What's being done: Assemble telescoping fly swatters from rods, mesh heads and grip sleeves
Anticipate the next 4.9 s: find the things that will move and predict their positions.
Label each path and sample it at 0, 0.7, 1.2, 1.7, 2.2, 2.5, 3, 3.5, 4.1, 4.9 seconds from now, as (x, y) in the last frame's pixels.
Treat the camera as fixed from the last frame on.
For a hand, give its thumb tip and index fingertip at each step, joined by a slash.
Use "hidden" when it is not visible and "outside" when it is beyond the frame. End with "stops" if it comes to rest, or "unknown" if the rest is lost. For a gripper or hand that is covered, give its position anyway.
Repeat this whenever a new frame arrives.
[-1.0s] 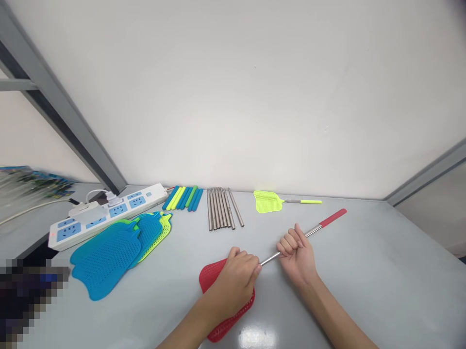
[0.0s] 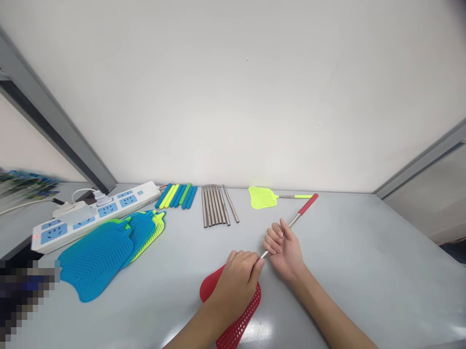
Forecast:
left hand: (261, 261)/(258, 278) (257, 263)/(253, 280) (256, 264)/(252, 286) (255, 265)/(248, 286) (257, 265)/(251, 287) (259, 262)/(253, 283) (257, 259)/(252, 275) (249, 258)/(246, 270) (249, 260)/(250, 276) (250, 266)/(252, 283)
right hand: (282, 220)/(282, 237) (299, 215)/(305, 231) (295, 219)/(302, 237) (293, 223)/(298, 242) (288, 227)/(291, 247) (291, 224)/(296, 243) (290, 220)/(292, 231) (298, 216)/(294, 226) (295, 223)/(301, 240) (296, 231)/(300, 252)

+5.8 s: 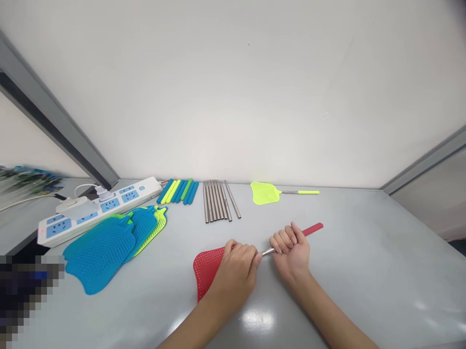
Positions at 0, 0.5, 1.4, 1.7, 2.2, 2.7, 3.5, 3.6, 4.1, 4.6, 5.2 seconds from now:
red fly swatter: (267, 252) (278, 236) (278, 234) (281, 239) (277, 245) (275, 246) (275, 239) (273, 236) stops
left hand: (257, 255)/(259, 268) (233, 228)/(223, 218) (241, 230)/(252, 234) (247, 237)/(254, 242) (244, 239)/(250, 242) (243, 240)/(249, 244) (242, 233)/(247, 234) (240, 232)/(245, 232) (233, 227)/(242, 226) (234, 227)/(243, 229) (235, 227)/(247, 225)
right hand: (294, 224)/(296, 244) (311, 217)/(315, 234) (311, 215)/(312, 221) (311, 219)/(316, 229) (309, 223)/(312, 239) (311, 225)/(312, 241) (304, 221)/(306, 233) (305, 220)/(306, 228) (311, 221)/(316, 223) (311, 222)/(316, 225) (309, 222)/(315, 227)

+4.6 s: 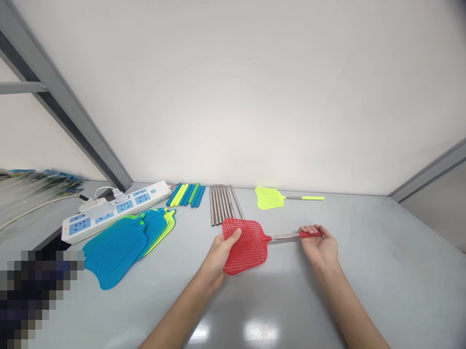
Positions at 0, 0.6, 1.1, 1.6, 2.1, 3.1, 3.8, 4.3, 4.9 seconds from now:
red fly swatter: (277, 238) (278, 239) (277, 238) (276, 240) (277, 241) (279, 237) (277, 240) (262, 234) (269, 233)
left hand: (241, 229)/(249, 232) (242, 228)/(253, 228) (238, 232)/(256, 230) (236, 229)/(253, 230) (240, 233)/(252, 235) (243, 232)/(250, 230) (241, 233)/(246, 233) (228, 221)/(230, 220) (237, 227)/(237, 225)
right hand: (317, 227)/(321, 230) (315, 227)/(321, 232) (313, 227)/(320, 234) (315, 227)/(321, 237) (317, 230)/(323, 239) (324, 230)/(329, 240) (323, 232)/(327, 245) (305, 228)/(309, 236) (308, 225)/(308, 231)

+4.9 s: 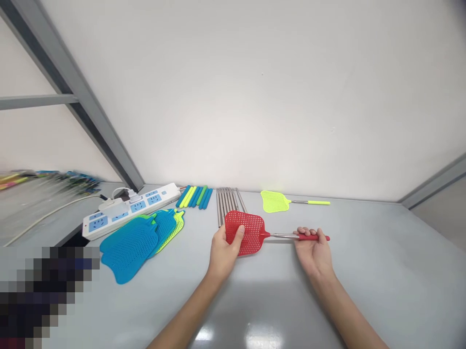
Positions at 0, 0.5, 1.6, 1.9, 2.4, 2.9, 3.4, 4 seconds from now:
red fly swatter: (276, 236) (270, 229) (287, 227) stops
left hand: (244, 228)/(244, 227) (230, 222)/(231, 220) (247, 231)/(244, 228) (248, 232)/(248, 229) (248, 232)/(248, 228) (248, 232)/(247, 226) (246, 230)/(246, 224) (240, 226)/(241, 226)
right hand: (314, 229)/(315, 235) (288, 228)/(285, 223) (301, 224)/(300, 220) stops

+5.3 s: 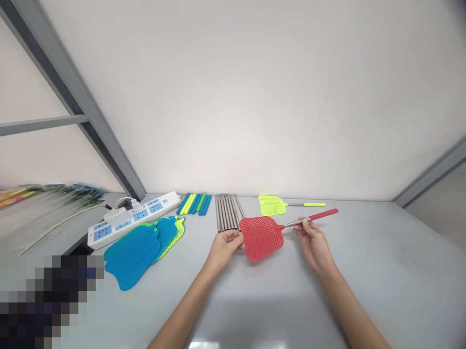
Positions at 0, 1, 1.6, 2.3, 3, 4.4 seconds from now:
red fly swatter: (288, 225) (291, 205) stops
telescoping metal rod: (241, 209) (241, 209) (241, 209) (237, 213) (249, 212) (272, 246)
left hand: (246, 237)/(246, 243) (248, 242)/(249, 247) (246, 241)/(248, 246) (239, 233)/(242, 239) (235, 230)/(238, 236) (210, 222)/(208, 214)
right hand: (304, 220)/(301, 219) (306, 203)/(304, 202) (295, 208)/(293, 208) (243, 222)/(248, 218) (259, 218)/(261, 223) (278, 212)/(275, 221)

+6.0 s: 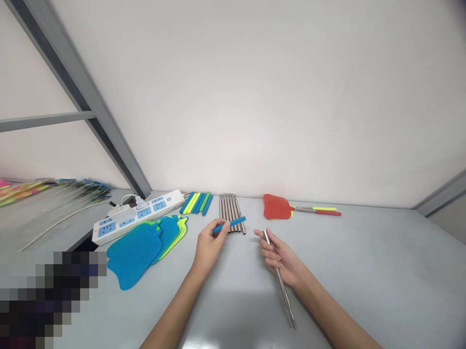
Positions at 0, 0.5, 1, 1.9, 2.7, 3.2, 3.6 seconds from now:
telescoping metal rod: (280, 277) (272, 288) (272, 289) (267, 277) (243, 256) stops
blue grip sleeve: (230, 224) (230, 231) (232, 237) (232, 233) (220, 231) stops
left hand: (228, 225)/(228, 225) (228, 222)/(227, 234) (230, 222)/(232, 233) (230, 222)/(235, 233) (216, 220)/(222, 229) (219, 223)/(215, 218) (216, 221)/(215, 219)
right hand: (270, 229)/(258, 232) (254, 246)/(242, 252) (252, 248)/(239, 255) (252, 252)/(239, 246) (247, 256)/(240, 267) (249, 255)/(242, 266) (248, 258)/(246, 269)

